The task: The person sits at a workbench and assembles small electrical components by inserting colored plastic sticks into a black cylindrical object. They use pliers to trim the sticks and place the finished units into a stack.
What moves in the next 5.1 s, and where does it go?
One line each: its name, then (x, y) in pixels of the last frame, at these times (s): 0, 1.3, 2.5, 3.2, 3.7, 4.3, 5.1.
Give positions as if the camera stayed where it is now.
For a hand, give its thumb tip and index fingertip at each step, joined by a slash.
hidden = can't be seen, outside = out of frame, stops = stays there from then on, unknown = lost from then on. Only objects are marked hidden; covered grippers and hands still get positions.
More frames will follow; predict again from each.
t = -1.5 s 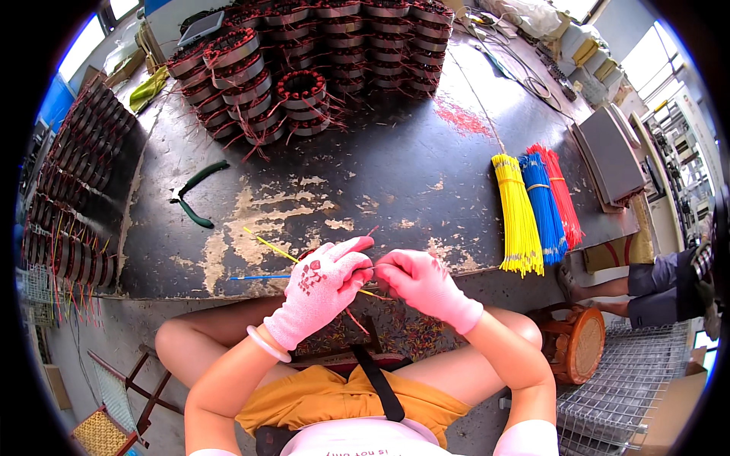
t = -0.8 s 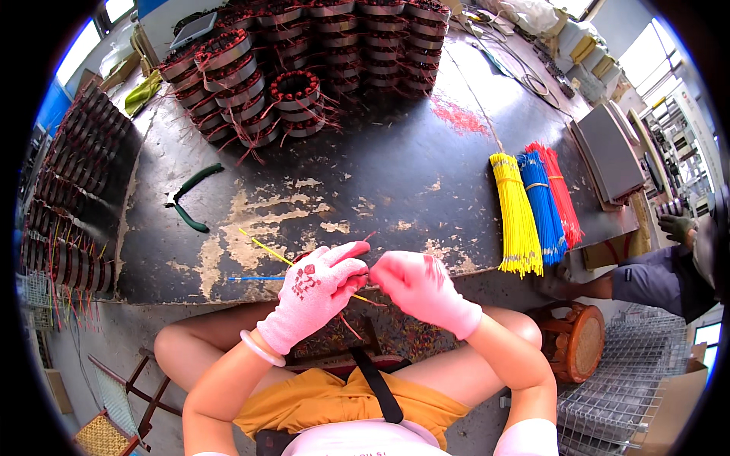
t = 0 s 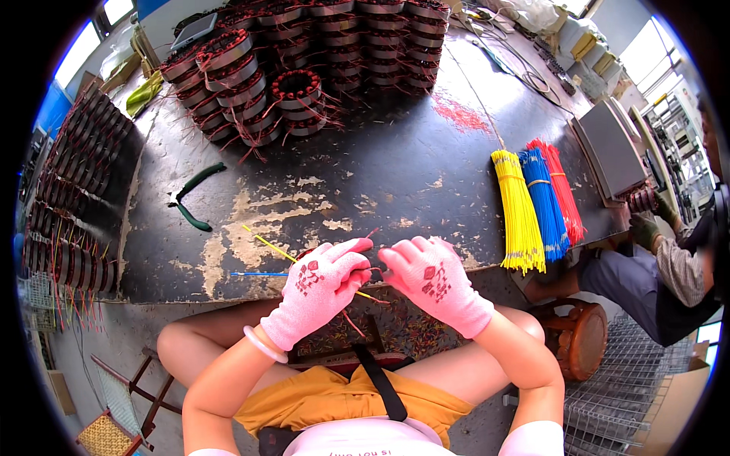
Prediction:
red lead wire: hidden hidden (251, 302) (280, 291) (277, 284) (284, 290) (289, 274)
blue lead wire: (289, 274) (287, 274) (359, 273) (296, 258) stops
left hand: (362, 276)/(364, 266) (326, 261)/(337, 241) (353, 305)/(383, 294) (336, 250)/(339, 233) (346, 263)/(349, 255) (361, 273)/(357, 261) (360, 273)/(361, 265)
right hand: (388, 276)/(388, 259) (489, 230)/(482, 230) (420, 310)/(409, 312) (353, 256)/(351, 248) (376, 265)/(377, 258) (367, 251)/(368, 248) (375, 266)/(370, 280)

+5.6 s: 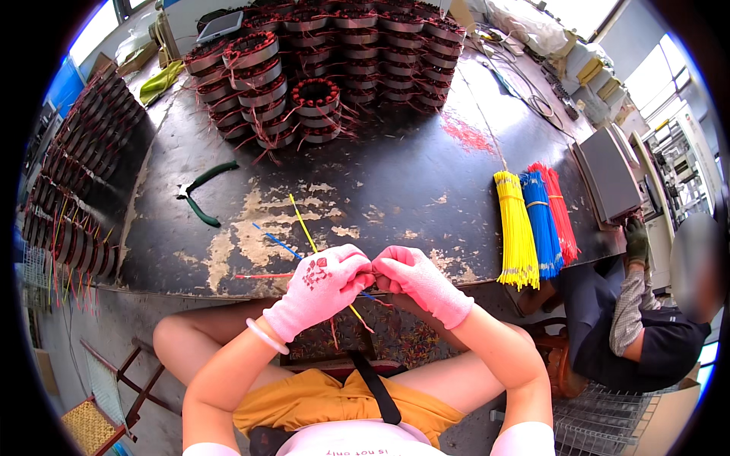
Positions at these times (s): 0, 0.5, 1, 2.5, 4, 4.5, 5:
green-handled pliers: (198, 192) (198, 192) (198, 192) (198, 192) (198, 192) (198, 192) (214, 186)
red lead wire: (297, 275) (294, 276) (296, 274) (295, 276) (316, 272) (286, 286) (304, 285)
blue lead wire: (303, 259) (303, 259) (303, 259) (303, 259) (332, 276) (285, 260) (305, 257)
yellow lead wire: (323, 262) (323, 262) (323, 262) (323, 262) (325, 272) (312, 273) (308, 265)
left hand: (364, 280)/(365, 273) (365, 279)/(365, 272) (365, 280)/(364, 272) (361, 284)/(366, 273) (323, 316)/(338, 248) (358, 298)/(347, 242) (371, 292)/(367, 249)
right hand: (379, 266)/(375, 273) (378, 277)/(373, 289) (376, 273)/(382, 271) (377, 281)/(373, 292) (366, 267)/(377, 269) (234, 222)/(255, 186) (227, 220)/(242, 168)

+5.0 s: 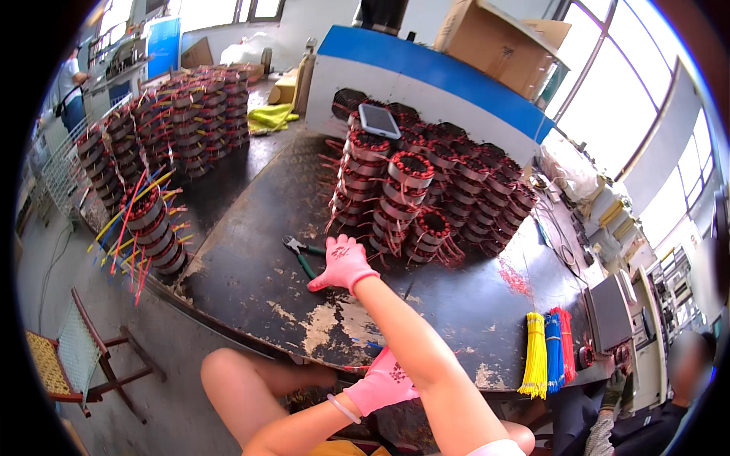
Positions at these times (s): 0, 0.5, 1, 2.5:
black stator with red windings: (397, 370) (400, 359) (400, 339) (395, 337)
green-handled pliers: (310, 255) (422, 295) (455, 382) (454, 366)
red lead wire: (367, 367) (392, 355) (420, 341) (408, 330)
blue lead wire: (376, 345) (413, 359) (404, 343) (397, 334)
yellow lead wire: (401, 353) (396, 346) (397, 332) (390, 333)
left hand: (426, 384)/(430, 352) (413, 389)/(419, 349) (391, 369)/(422, 332) (392, 366)/(412, 319)
right hand: (310, 289)/(335, 250) (436, 312)/(406, 308) (452, 390)/(432, 394) (454, 370)/(438, 381)

